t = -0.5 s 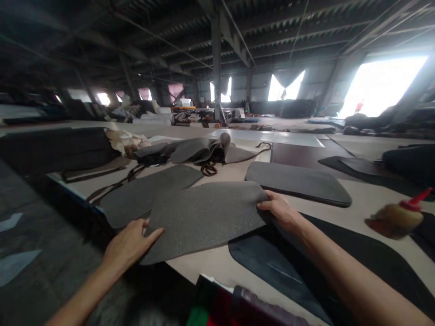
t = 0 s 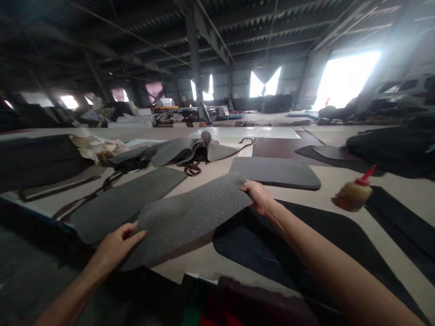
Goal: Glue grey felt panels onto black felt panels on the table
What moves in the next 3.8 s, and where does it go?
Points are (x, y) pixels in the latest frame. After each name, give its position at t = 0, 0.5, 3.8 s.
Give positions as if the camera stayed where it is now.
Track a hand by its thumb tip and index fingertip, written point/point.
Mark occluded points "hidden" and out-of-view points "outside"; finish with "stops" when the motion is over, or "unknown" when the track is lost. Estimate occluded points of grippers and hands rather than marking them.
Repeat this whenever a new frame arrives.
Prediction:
grey felt panel: (187, 217) (258, 195) (293, 241)
left hand: (145, 230)/(136, 236) (206, 204)/(191, 178) (237, 211)/(234, 200)
right hand: (241, 189)/(242, 187) (342, 191)/(341, 188) (359, 246)/(361, 235)

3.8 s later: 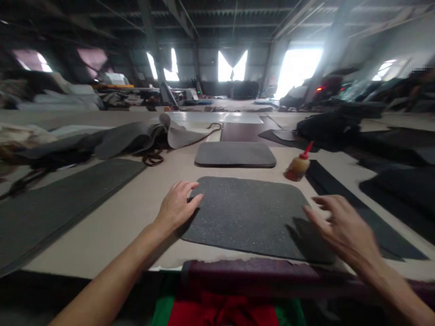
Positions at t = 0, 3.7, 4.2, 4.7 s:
grey felt panel: (251, 216) hidden (252, 201) (233, 85)
black felt panel: hidden hidden (252, 214) (232, 108)

